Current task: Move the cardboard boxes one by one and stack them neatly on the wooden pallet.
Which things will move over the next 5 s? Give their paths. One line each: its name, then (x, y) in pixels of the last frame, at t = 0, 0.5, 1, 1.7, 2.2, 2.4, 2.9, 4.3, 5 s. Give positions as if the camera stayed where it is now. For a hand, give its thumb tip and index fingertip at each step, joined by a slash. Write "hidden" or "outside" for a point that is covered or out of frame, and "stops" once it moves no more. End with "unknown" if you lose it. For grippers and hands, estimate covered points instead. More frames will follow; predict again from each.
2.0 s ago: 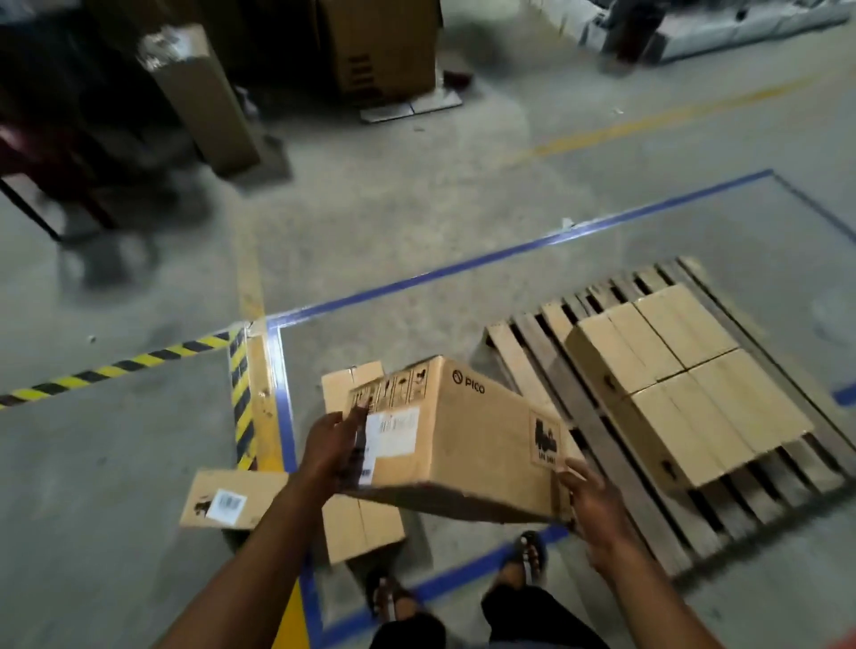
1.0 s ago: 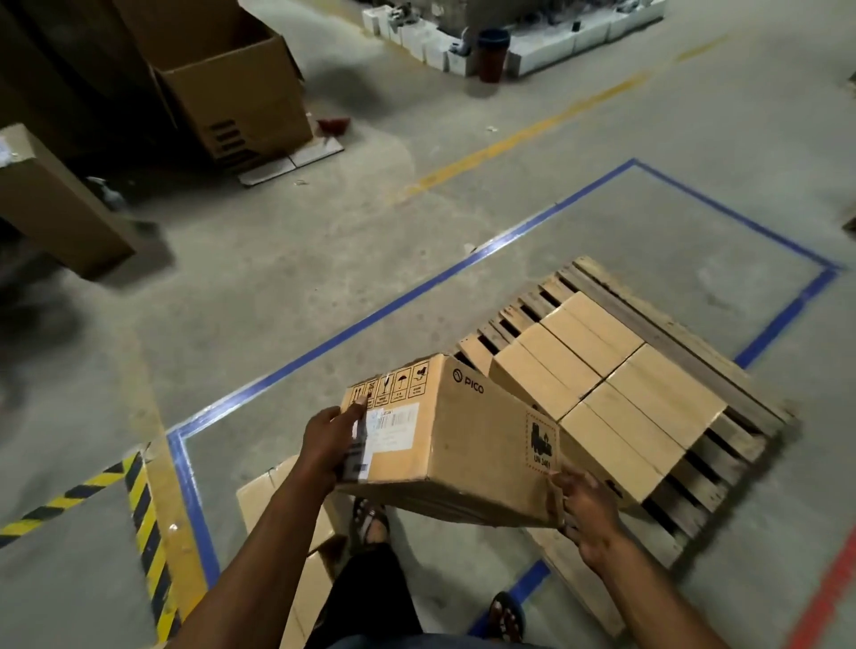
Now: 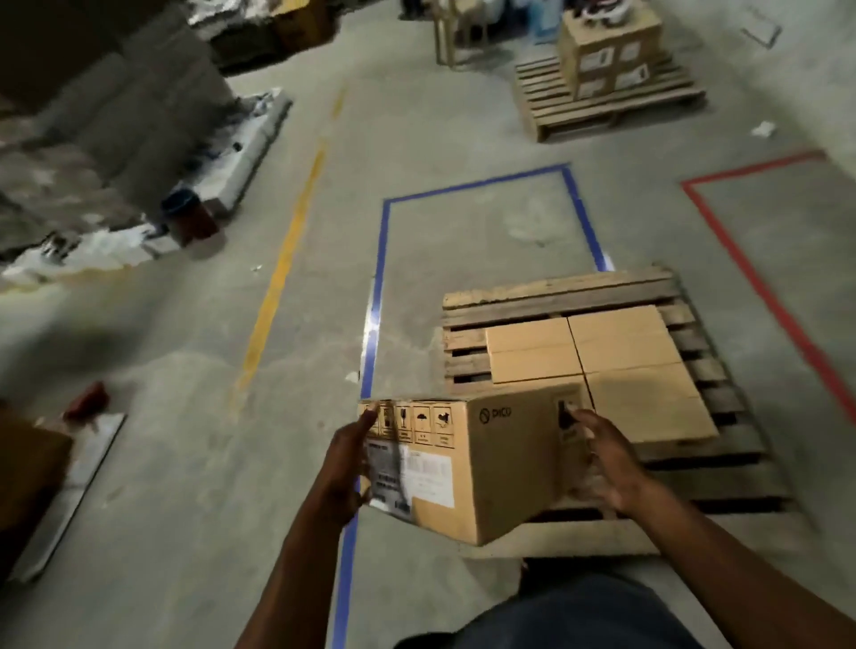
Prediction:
brown PICO cardboard box: (471, 458) (422, 349) (383, 339) (482, 314) (535, 373) (529, 380) (532, 390) (528, 403) (530, 404)
left hand: (374, 412)/(397, 436) (388, 295)/(396, 312) (379, 272)/(390, 300) (452, 307)/(465, 307) (504, 358)/(513, 359) (496, 357)/(511, 358) (492, 373)/(512, 364) (486, 393)/(501, 383) (487, 392)/(502, 381)
right hand: (570, 406)/(563, 415) (525, 359)/(525, 366) (455, 366)/(480, 377) (466, 360)/(505, 377) (521, 399)/(558, 417) (510, 403)/(547, 430) (505, 433)/(506, 423) (490, 446)/(504, 441) (491, 442)/(509, 448)

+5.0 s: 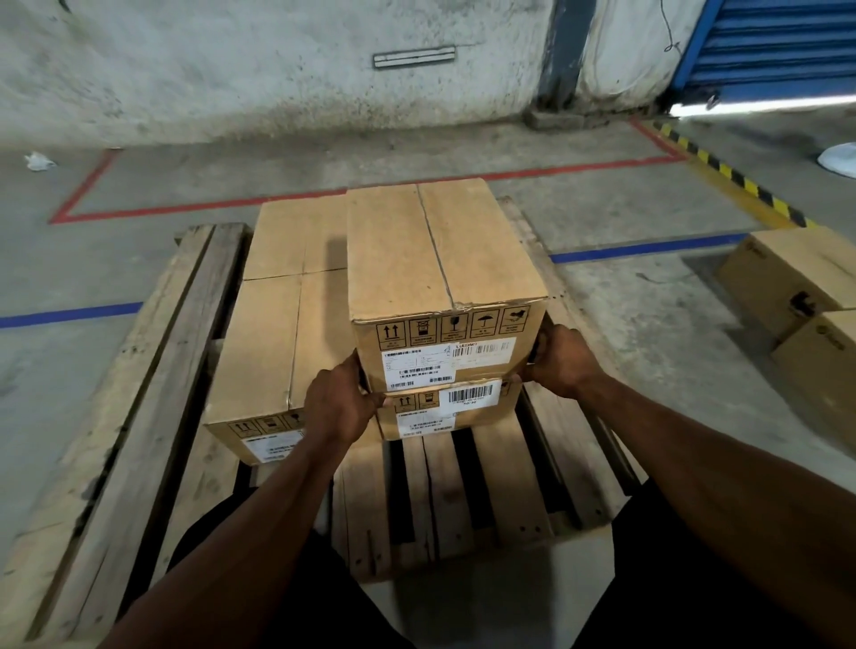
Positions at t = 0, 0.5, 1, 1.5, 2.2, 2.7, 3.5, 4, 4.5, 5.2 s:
brown PICO cardboard box: (821, 372) (821, 372) (821, 372) (821, 372) (821, 372) (821, 372) (821, 372) (821, 372) (821, 372) (843, 398)
left hand: (395, 396)/(371, 362) (401, 402)/(369, 362) (397, 401)/(372, 367) (398, 431)/(346, 380) (461, 463)/(441, 411) unknown
right hand: (513, 379)/(518, 345) (511, 383)/(516, 346) (525, 375)/(518, 335) (539, 417)/(540, 377) (480, 472)/(491, 449) unknown

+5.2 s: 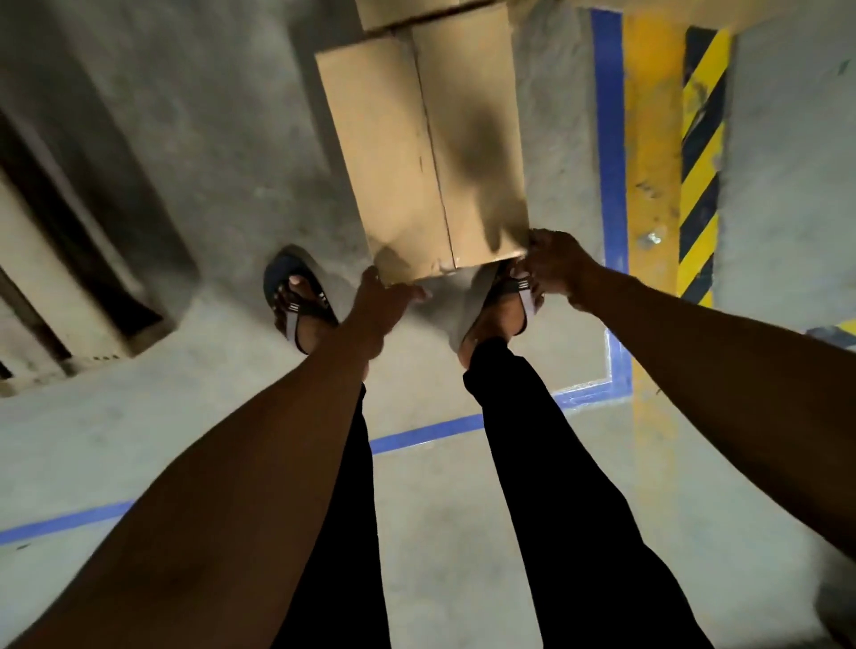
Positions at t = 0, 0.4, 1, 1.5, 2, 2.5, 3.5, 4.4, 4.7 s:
brown PICO cardboard box: (428, 147) (417, 194) (371, 215) (391, 230) (383, 192) outside outside outside outside
left hand: (426, 296)/(396, 277) (333, 227)/(327, 255) (219, 159)/(206, 171) (225, 179)/(238, 206) unknown
right hand: (515, 282)/(518, 262) (526, 211)/(520, 204) (437, 212)/(511, 147) (473, 178)/(482, 196) unknown

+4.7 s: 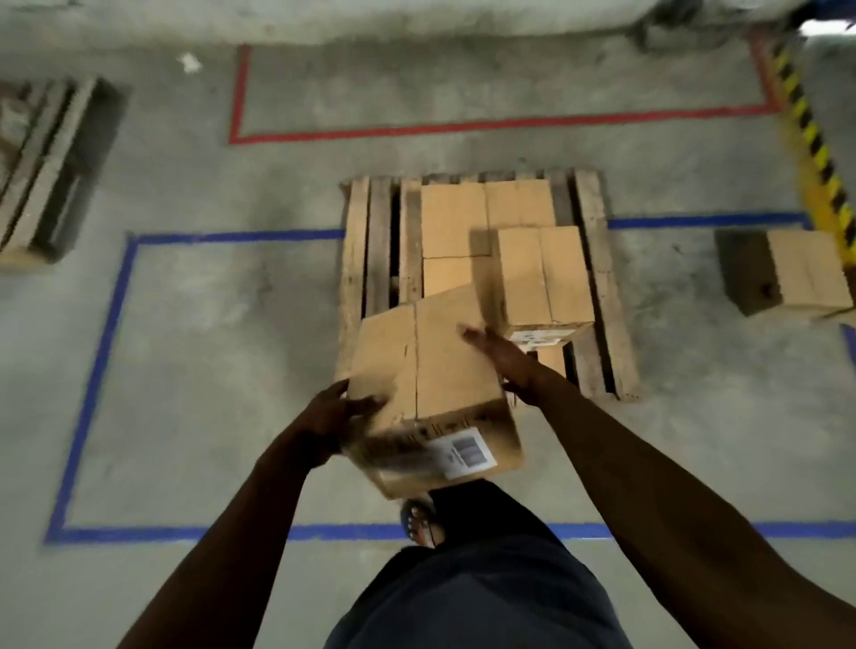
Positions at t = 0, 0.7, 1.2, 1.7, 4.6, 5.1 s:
brown PICO cardboard box: (431, 388) (447, 276) (454, 282) (460, 278) (455, 283) (457, 285)
left hand: (391, 398)/(378, 386) (426, 310)/(419, 280) (426, 295)/(410, 274) (438, 289)/(429, 267) unknown
right hand: (465, 327)/(462, 334) (477, 282)/(494, 269) (466, 336)/(478, 325) (470, 321)/(480, 320) (439, 352)/(442, 350) (431, 346)/(436, 340)

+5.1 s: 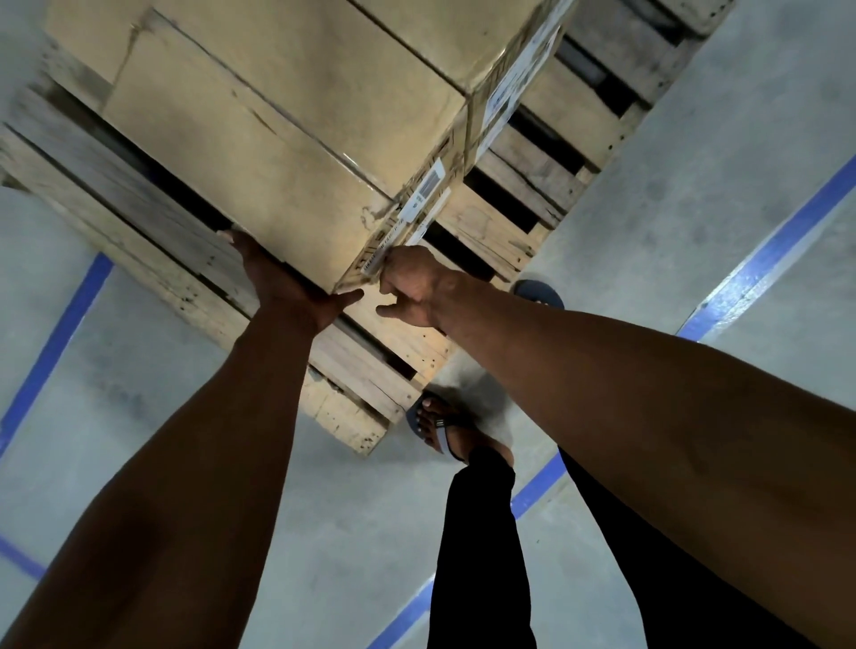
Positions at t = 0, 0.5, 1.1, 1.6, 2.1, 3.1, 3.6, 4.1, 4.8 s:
right hand: (382, 289)/(378, 272) (563, 396)/(545, 358) unknown

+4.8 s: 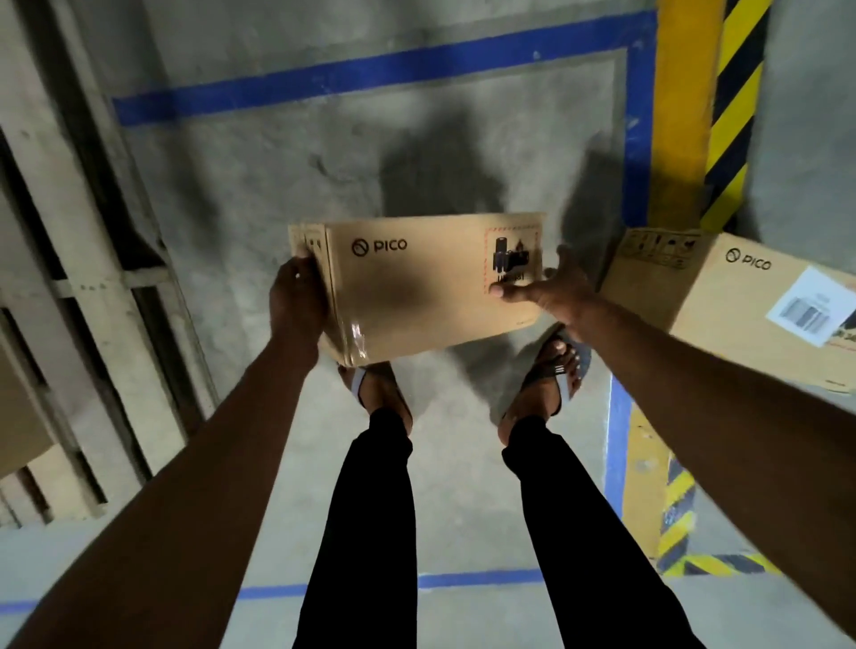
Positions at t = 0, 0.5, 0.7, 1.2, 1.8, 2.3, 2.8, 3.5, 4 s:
brown PICO cardboard box: (417, 284) (408, 247) (394, 271) (385, 264) hidden hidden hidden hidden hidden
left hand: (305, 259)/(318, 263) (311, 300)/(337, 327) (304, 309)/(327, 337) (213, 272)/(264, 314) unknown
right hand: (488, 297)/(546, 256) (378, 276)/(389, 259) (376, 282)/(429, 220) (423, 227)/(449, 193) unknown

